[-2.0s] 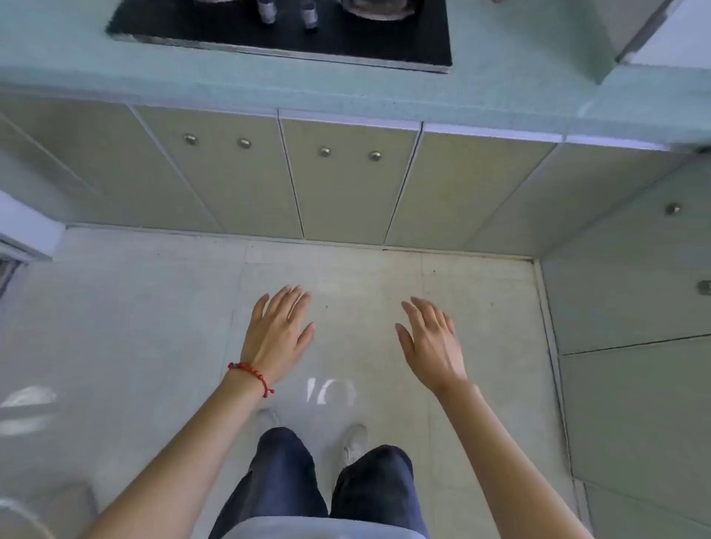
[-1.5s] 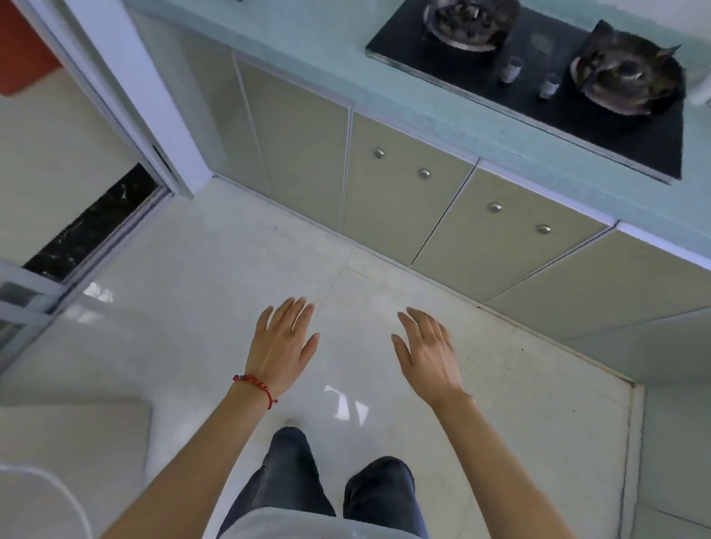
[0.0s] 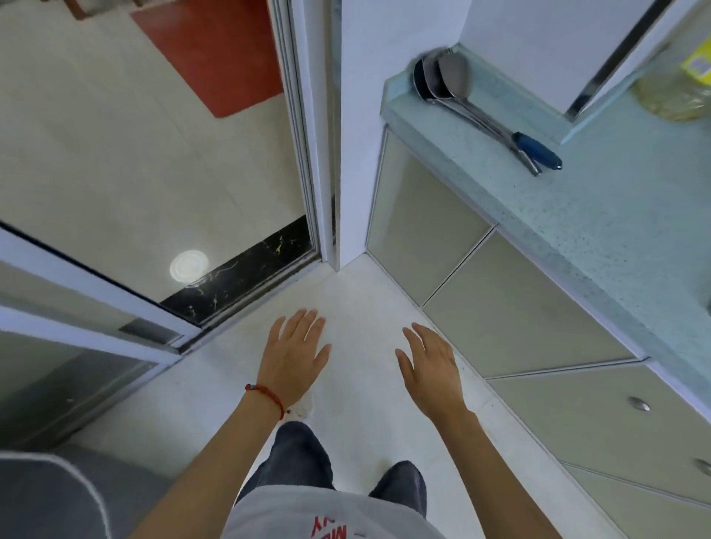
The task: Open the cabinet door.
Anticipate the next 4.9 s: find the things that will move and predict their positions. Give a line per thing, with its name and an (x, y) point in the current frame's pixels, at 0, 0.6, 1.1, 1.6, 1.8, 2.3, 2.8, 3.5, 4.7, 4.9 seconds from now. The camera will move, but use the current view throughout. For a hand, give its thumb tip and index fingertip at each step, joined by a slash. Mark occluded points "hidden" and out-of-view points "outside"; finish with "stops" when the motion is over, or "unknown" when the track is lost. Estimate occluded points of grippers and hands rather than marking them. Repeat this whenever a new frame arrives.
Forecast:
beige cabinet door (left-hinged): (422, 217) (422, 217) (422, 217) (422, 217) (422, 217) (419, 231) (408, 226) (385, 227) (365, 228) (359, 226)
beige cabinet door (right-hinged): (517, 313) (517, 313) (517, 313) (517, 313) (517, 313) (520, 318) (518, 323) (517, 347) (505, 374) (503, 377)
left hand: (331, 334)/(317, 337) (372, 272)/(370, 262) (441, 246)/(436, 239) (466, 227)/(464, 222) (472, 219)/(474, 218) (488, 211)/(494, 206) (472, 222)/(471, 218) (428, 238)/(425, 233) (355, 236)/(357, 236) (340, 232)/(343, 229)
right hand: (403, 338)/(405, 340) (432, 284)/(435, 296) (482, 266)/(486, 267) (495, 241)/(498, 238) (500, 241)/(503, 233) (502, 235)/(514, 226) (488, 250)/(498, 246) (472, 288)/(472, 290) (470, 371)/(472, 379) (473, 385)/(473, 388)

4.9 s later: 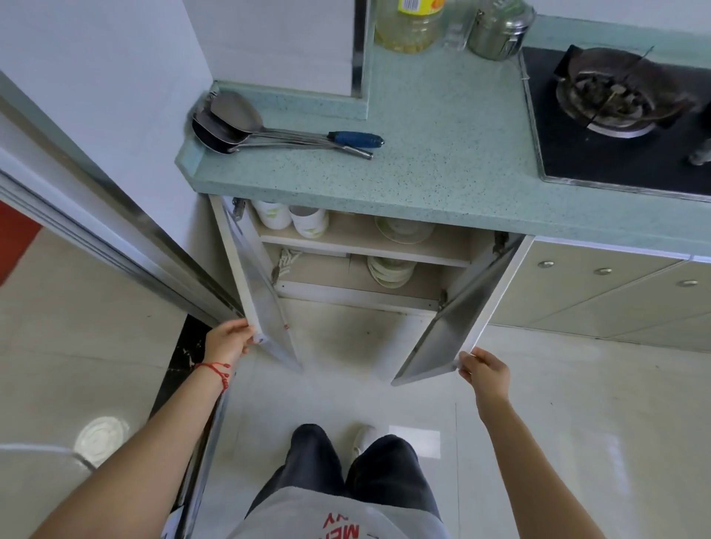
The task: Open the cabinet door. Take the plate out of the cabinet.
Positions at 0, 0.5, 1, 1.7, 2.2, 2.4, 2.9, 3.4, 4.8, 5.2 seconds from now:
beige cabinet door (left-hinged): (256, 289) (250, 293) (247, 295) (289, 304) stops
beige cabinet door (right-hinged): (461, 317) (472, 324) (483, 328) (463, 324) stops
left hand: (254, 331)/(254, 324) (222, 339)/(221, 330) (208, 341)/(211, 332) (270, 335)/(263, 309) (329, 328)/(326, 302) (356, 324)/(351, 300) (391, 302)/(384, 283) (392, 289)/(384, 278) (379, 268)/(373, 262) (380, 262)/(375, 257)
right hand: (461, 359)/(464, 364) (483, 375)/(482, 382) (509, 388)/(500, 387) (438, 355)/(454, 336) (421, 340)/(433, 322) (438, 328)/(448, 307) (443, 306)/(451, 290) (423, 297)/(431, 287) (400, 271)/(411, 266) (401, 266)/(408, 262)

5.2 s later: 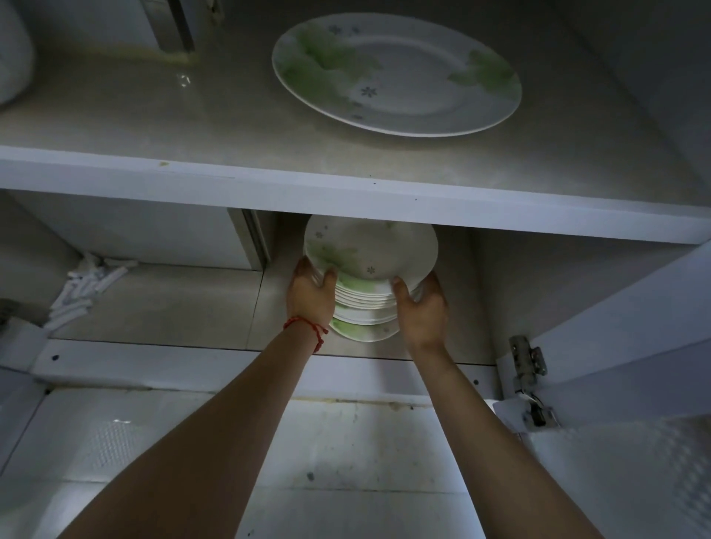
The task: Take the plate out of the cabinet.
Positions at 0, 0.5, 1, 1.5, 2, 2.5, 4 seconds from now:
white plate with green leaf pattern: (371, 249) (372, 255) (377, 268) (379, 287) (387, 333) (390, 339) hidden
left hand: (334, 268)/(322, 258) (330, 274)/(320, 257) (332, 294)/(329, 277) (329, 312)/(320, 295) (309, 306)/(307, 295) (309, 323)/(306, 310) unknown
right hand: (396, 278)/(413, 266) (397, 284)/(416, 264) (402, 297)/(412, 277) (411, 316)/(417, 289) (437, 348)/(440, 311) (441, 346)/(444, 329) unknown

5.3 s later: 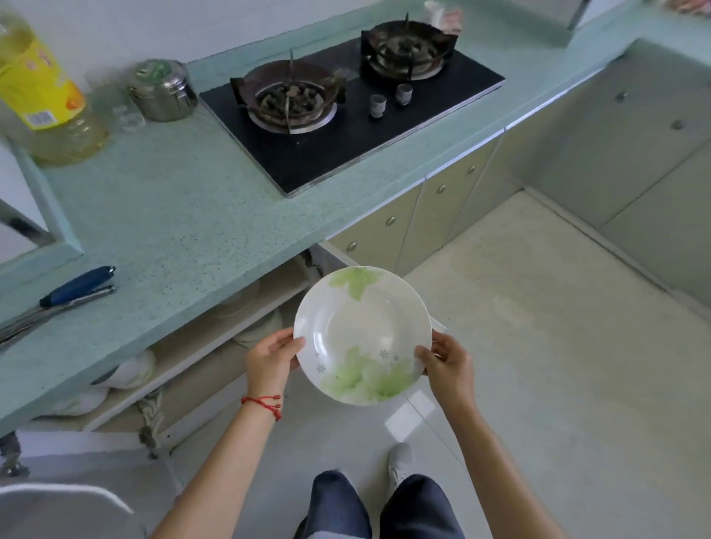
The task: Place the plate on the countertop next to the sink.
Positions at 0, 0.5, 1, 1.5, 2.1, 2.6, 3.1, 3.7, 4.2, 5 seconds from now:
white plate with green leaf pattern: (362, 335) (516, 351) (647, 364) outside outside outside outside outside outside outside
left hand: (305, 338)/(302, 327) (455, 329)/(453, 317) (583, 331)/(583, 321) (653, 264)/(656, 256) (706, 182)/(704, 178) outside outside outside outside outside
right hand: (418, 351)/(418, 333) (573, 396)/(581, 381) (710, 416)/outside outside outside outside outside outside outside outside

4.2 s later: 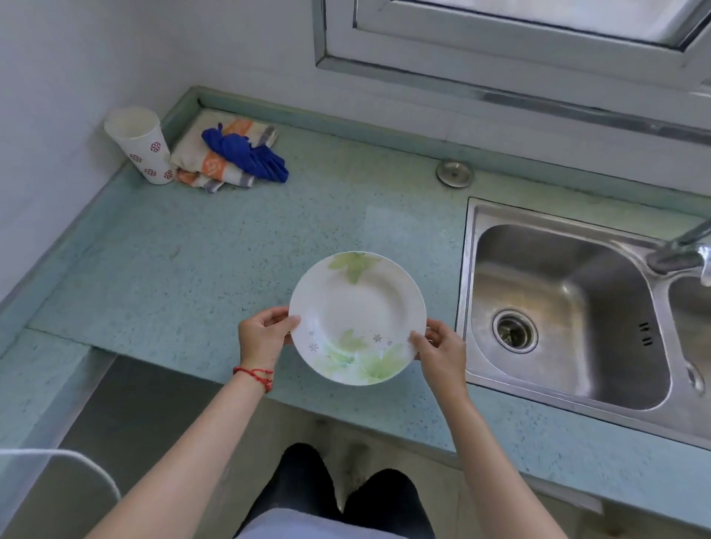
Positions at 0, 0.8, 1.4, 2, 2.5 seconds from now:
white plate with green leaf pattern: (358, 318) (343, 289) (342, 267) stops
left hand: (298, 317)/(294, 307) (291, 286)/(287, 279) (293, 266)/(288, 259) (293, 264)/(288, 258) (288, 251)/(281, 244)
right hand: (413, 333)/(416, 321) (391, 304)/(396, 293) (389, 280)/(395, 271) (389, 277)/(397, 268) (398, 270)/(403, 267)

